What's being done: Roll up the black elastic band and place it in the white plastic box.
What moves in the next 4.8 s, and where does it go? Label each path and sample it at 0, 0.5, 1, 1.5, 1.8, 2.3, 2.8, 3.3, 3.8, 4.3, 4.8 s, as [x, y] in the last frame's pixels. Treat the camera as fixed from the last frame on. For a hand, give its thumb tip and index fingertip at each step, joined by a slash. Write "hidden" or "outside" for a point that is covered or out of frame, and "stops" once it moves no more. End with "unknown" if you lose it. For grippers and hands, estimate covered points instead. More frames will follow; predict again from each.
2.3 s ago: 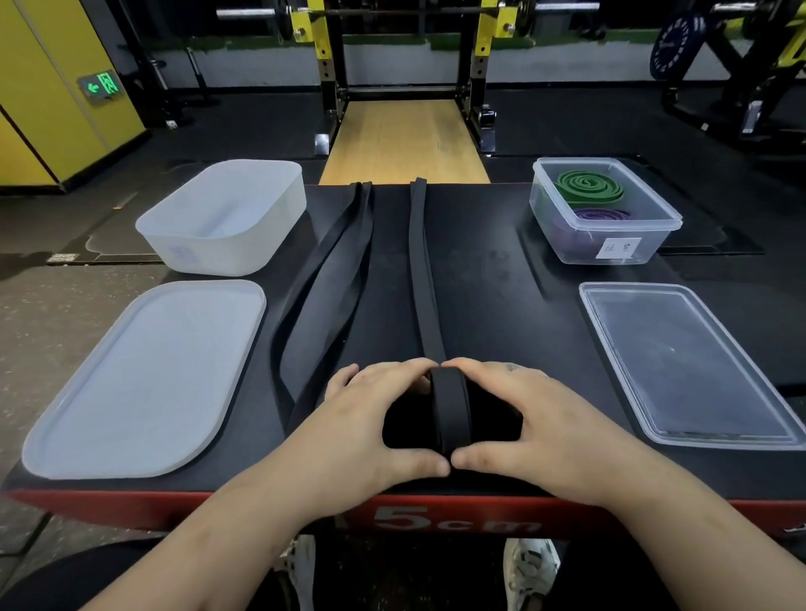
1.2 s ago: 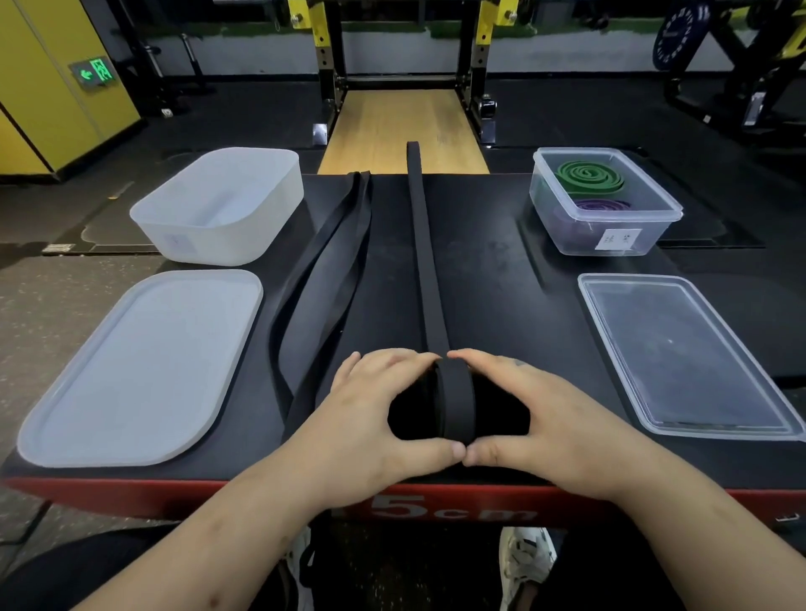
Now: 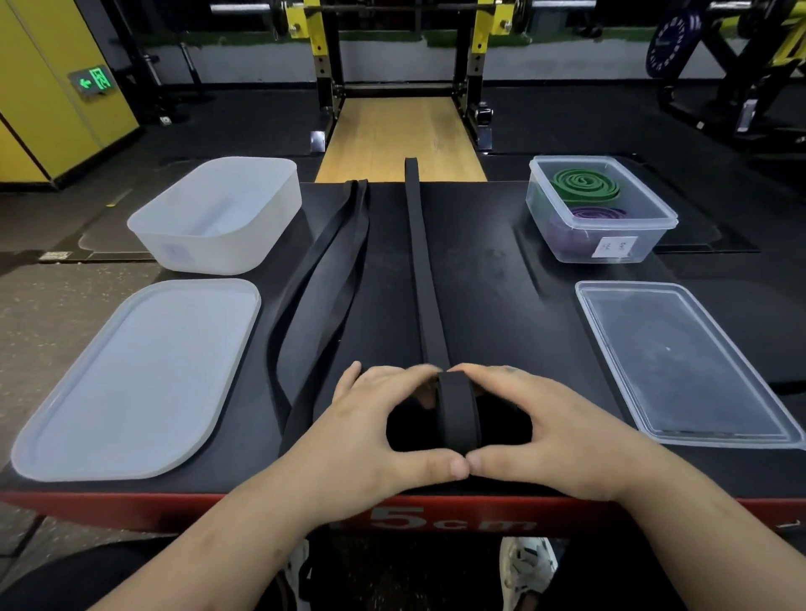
black elastic band: [455, 388] [450, 382] [453, 382] [444, 368] [455, 392] [451, 369] [455, 383] [451, 388] [446, 369] [456, 388] [457, 379]
left hand: [471, 462]/[450, 360] [460, 449]/[440, 362] [469, 453]/[452, 360] [460, 440]/[441, 335] [466, 472]/[454, 376] [457, 446]/[440, 337] [466, 451]/[451, 360] [458, 475]/[456, 359] [454, 443]/[444, 340] [463, 464]/[457, 371] [467, 435]/[463, 362]
right hand: [462, 456]/[440, 375] [464, 454]/[441, 371] [462, 454]/[442, 374] [448, 446]/[433, 345] [463, 482]/[442, 375] [455, 454]/[445, 334] [459, 470]/[445, 361] [454, 465]/[437, 370] [447, 441]/[441, 344] [460, 464]/[447, 357] [456, 463]/[444, 349]

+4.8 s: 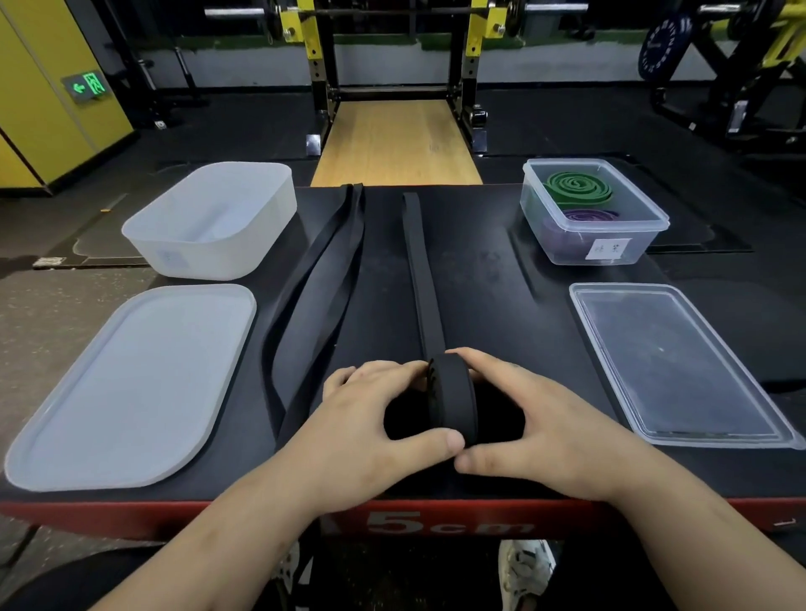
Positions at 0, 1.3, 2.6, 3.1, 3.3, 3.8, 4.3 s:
black elastic band: [452, 383] [450, 384] [454, 386] [459, 381] [461, 388] [449, 364] [453, 369]
left hand: [462, 440]/[458, 366] [463, 449]/[449, 359] [465, 451]/[462, 355] [466, 455]/[448, 334] [466, 461]/[449, 341] [461, 434]/[446, 328] [466, 420]/[448, 336]
right hand: [451, 467]/[439, 353] [450, 468]/[434, 359] [453, 463]/[437, 355] [460, 470]/[443, 343] [461, 473]/[439, 355] [452, 441]/[436, 334] [452, 451]/[440, 326]

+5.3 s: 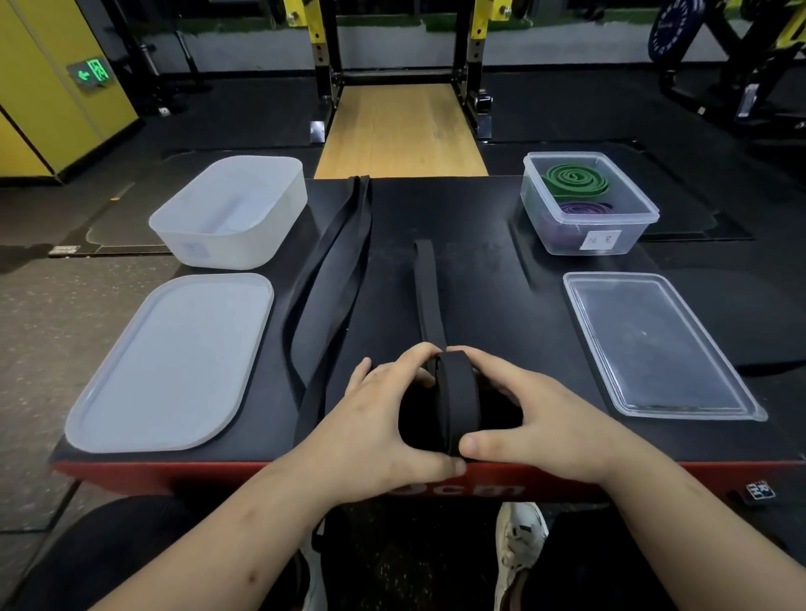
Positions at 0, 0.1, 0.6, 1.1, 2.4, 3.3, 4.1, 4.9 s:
black elastic band: [457, 392] [458, 395] [451, 379] [446, 376] [451, 374] stops
left hand: [469, 464]/[453, 350] [469, 469]/[454, 350] [465, 445]/[444, 335] [456, 442]/[435, 331] [464, 436]/[446, 328] [460, 435]/[440, 326] [460, 439]/[447, 330] [462, 450]/[445, 324]
right hand: [459, 447]/[442, 351] [460, 448]/[442, 354] [454, 446]/[446, 332] [446, 437]/[441, 331] [455, 432]/[445, 327] [454, 441]/[446, 325] [455, 430]/[446, 325] [456, 424]/[441, 333]

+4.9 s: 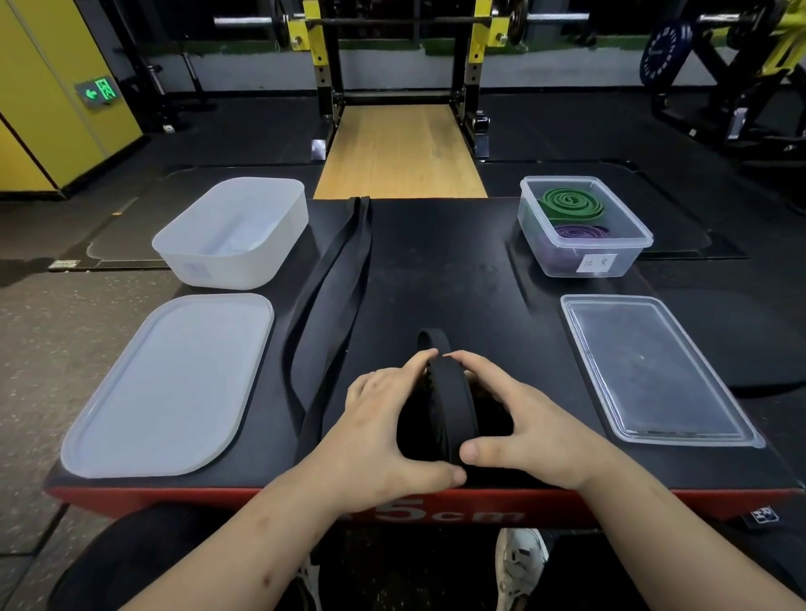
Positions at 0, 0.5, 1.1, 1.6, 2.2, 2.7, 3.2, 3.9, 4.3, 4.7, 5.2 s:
black elastic band: [451, 404] [452, 402] [445, 380] [446, 395] [436, 354] [442, 347] [442, 381] [462, 391] [457, 398] [445, 392] [442, 398]
left hand: [461, 478]/[444, 350] [461, 472]/[449, 352] [463, 431]/[428, 327] [468, 451]/[431, 336] [455, 399]/[411, 312] [446, 393]/[426, 311] [418, 433]/[442, 338] [462, 441]/[472, 335] [456, 450]/[453, 345] [439, 435]/[440, 342] [435, 440]/[435, 356]
right hand: [455, 451]/[440, 359] [455, 444]/[442, 356] [448, 413]/[441, 349] [453, 443]/[445, 357] [449, 321]/[434, 352] [477, 327]/[439, 344] [482, 398]/[465, 342] [498, 434]/[458, 325] [493, 439]/[450, 346] [466, 451]/[434, 333] [446, 460]/[435, 344]

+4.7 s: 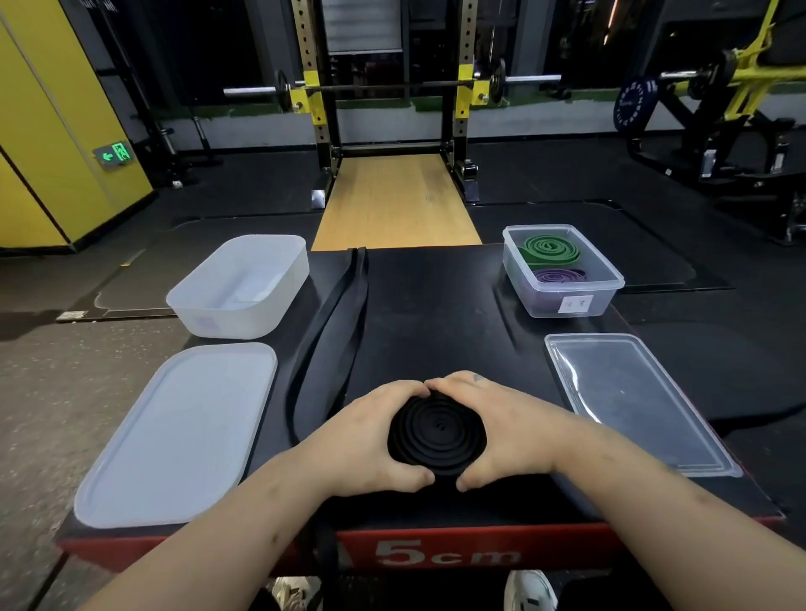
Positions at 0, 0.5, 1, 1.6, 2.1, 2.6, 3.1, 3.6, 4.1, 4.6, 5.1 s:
black elastic band: [437, 433] [435, 439] [434, 441] [410, 408] [282, 298] [224, 271] [233, 304] [234, 306] [246, 301] stops
black elastic band: [329, 367] [329, 367] [329, 367] [329, 367] [329, 367] [329, 367] [329, 367] [329, 367] [329, 367] [329, 367] [332, 399]
left hand: [433, 476]/[431, 386] [429, 481]/[427, 399] [428, 484]/[426, 399] [401, 446]/[396, 373] [271, 328]/[261, 272] [214, 293]/[199, 285] [227, 315]/[197, 329] [223, 316]/[208, 325] [233, 303]/[228, 308] [287, 397]/[285, 388] [329, 480]/[312, 449]
right hand: [459, 490]/[426, 377] [440, 500]/[427, 387] [447, 498]/[423, 393] [418, 459]/[393, 379] [289, 336]/[272, 283] [225, 295]/[219, 261] [239, 316]/[239, 299] [240, 313]/[241, 301] [254, 286]/[249, 273] [315, 371]/[306, 341] [355, 466]/[328, 456]

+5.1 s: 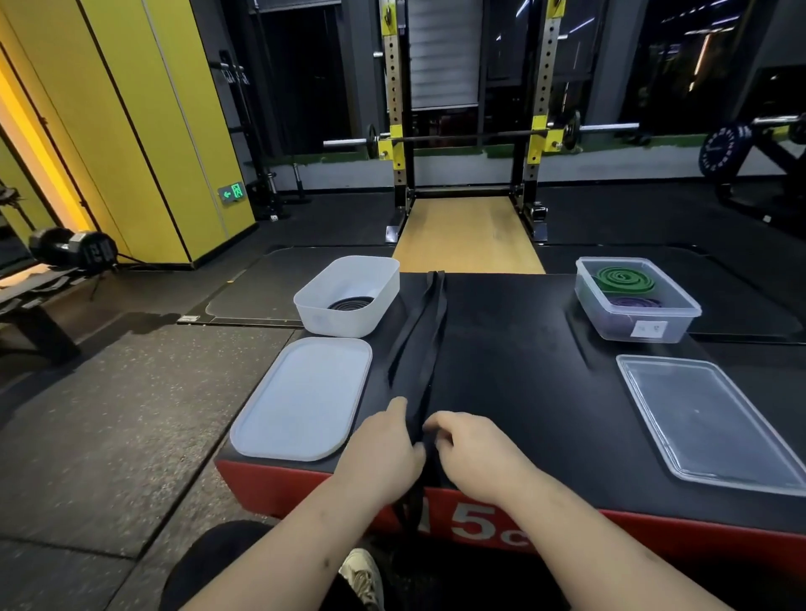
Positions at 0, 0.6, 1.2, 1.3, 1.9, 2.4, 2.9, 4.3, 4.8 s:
black elastic band: [416, 391] [453, 386] [481, 366] [478, 349] [480, 354] [477, 365] stops
left hand: [422, 441]/[408, 416] [466, 407]/[462, 388] [482, 397]/[492, 381] [482, 371]/[491, 358] [481, 357]/[493, 361] [477, 403]/[502, 396] [473, 423]/[487, 423] [485, 396]/[481, 400] [477, 400]/[479, 405]
right hand: [443, 433]/[420, 425] [456, 375]/[439, 388] [491, 343]/[477, 331] [486, 307]/[475, 292] [483, 314]/[482, 301] [488, 383]/[486, 370] [480, 397]/[476, 397] [476, 379]/[477, 372] [469, 347]/[469, 350]

